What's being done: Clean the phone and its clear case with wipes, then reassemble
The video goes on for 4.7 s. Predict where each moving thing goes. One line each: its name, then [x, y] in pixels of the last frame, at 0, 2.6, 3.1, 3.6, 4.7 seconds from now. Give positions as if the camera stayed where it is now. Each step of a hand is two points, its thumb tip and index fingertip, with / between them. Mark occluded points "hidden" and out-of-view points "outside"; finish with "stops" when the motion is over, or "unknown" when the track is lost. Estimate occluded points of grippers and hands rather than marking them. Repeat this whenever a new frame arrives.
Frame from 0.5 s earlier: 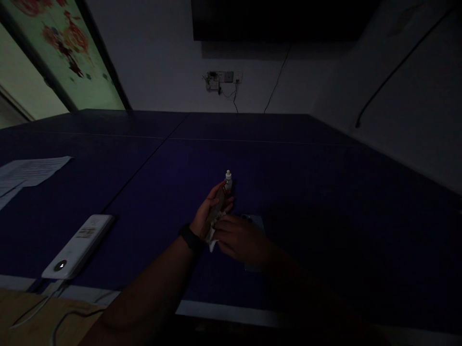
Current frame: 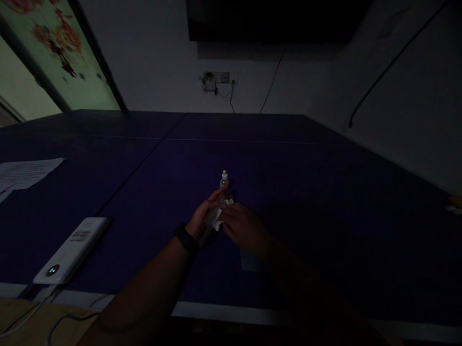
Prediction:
phone in clear case: [212, 217] hidden hidden hidden [223, 226]
white wipe: [222, 215] [206, 230] [208, 228] [214, 216] [220, 201]
right hand: [223, 221]/[217, 223] [221, 246]/[201, 241] [221, 249]/[201, 243] [215, 247]/[211, 221] [218, 226]/[213, 199]

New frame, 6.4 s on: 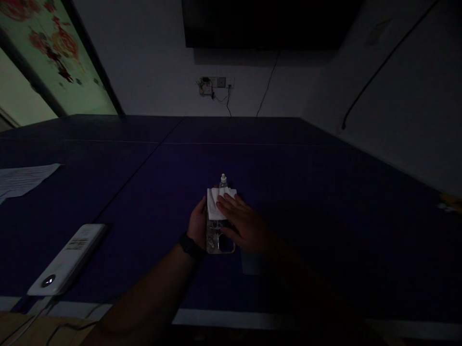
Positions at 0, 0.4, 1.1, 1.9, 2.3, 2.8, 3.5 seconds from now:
phone in clear case: [220, 226] [211, 217] [212, 220] [212, 215] [209, 212] [207, 211] [204, 211]
white wipe: [220, 203] [212, 214] [213, 211] [206, 226] [211, 235] [203, 231] [199, 236]
left hand: [209, 195]/[219, 188] [199, 192]/[206, 183] [199, 193]/[208, 185] [199, 194]/[210, 188] [193, 192]/[204, 185] stops
right hand: [222, 226]/[215, 202] [219, 238]/[208, 216] [214, 238]/[205, 214] [210, 252]/[199, 227] [213, 256]/[200, 241] [212, 258]/[199, 234] [212, 263]/[200, 248]

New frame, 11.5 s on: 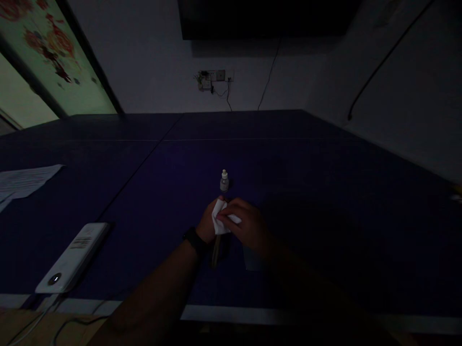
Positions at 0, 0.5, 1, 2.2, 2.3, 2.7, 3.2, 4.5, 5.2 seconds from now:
phone in clear case: [217, 239] [218, 239] [217, 240] [219, 239] [219, 237] [218, 241] [224, 230] [222, 227] [223, 225]
white wipe: [222, 217] [226, 211] [220, 228] [226, 216] [232, 208] [226, 222] [227, 222] [223, 218] [224, 213]
left hand: [227, 199]/[226, 208] [233, 204]/[229, 209] [228, 198]/[225, 210] [231, 200]/[228, 209] [232, 200]/[229, 208] [228, 197]/[227, 210] [219, 202]/[217, 200] [238, 242]/[238, 207] [238, 237]/[234, 211]
right hand: [217, 219]/[215, 222] [221, 212]/[219, 214] [216, 225]/[215, 227] [220, 215]/[222, 218] [222, 211]/[224, 215] [218, 222]/[221, 226] [222, 217]/[222, 220] [236, 227]/[215, 213] [229, 239]/[217, 212]

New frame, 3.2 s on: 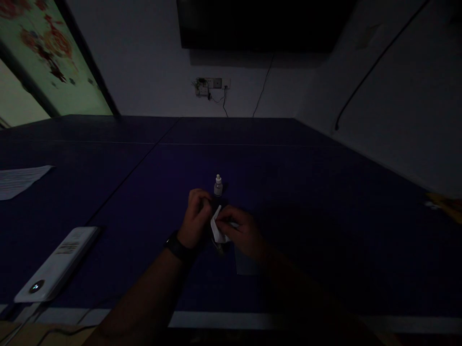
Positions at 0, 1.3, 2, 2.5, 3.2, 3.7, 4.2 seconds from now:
phone in clear case: [216, 234] [214, 231] [216, 229] [222, 230] [222, 226] [223, 230] [226, 224]
white wipe: [219, 226] [215, 221] [216, 217] [218, 213] [220, 211] [219, 219] [229, 213]
left hand: [212, 206]/[211, 204] [230, 246]/[230, 211] [229, 241]/[227, 215] [235, 243]/[230, 209] [235, 247]/[226, 206] [235, 248]/[228, 207] [237, 250]/[226, 202]
right hand: [214, 221]/[215, 223] [228, 230]/[207, 217] [220, 243]/[210, 216] [231, 228]/[214, 213] [232, 221]/[216, 209] [232, 229]/[213, 220] [237, 209]/[225, 209]

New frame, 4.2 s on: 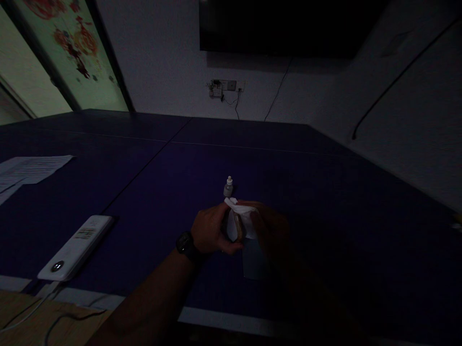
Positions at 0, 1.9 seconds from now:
phone in clear case: [236, 226] [224, 226]
white wipe: [241, 215] [224, 213]
left hand: [246, 253]/[237, 204] [222, 223]/[224, 190]
right hand: [250, 212]/[237, 211] [226, 224]/[216, 214]

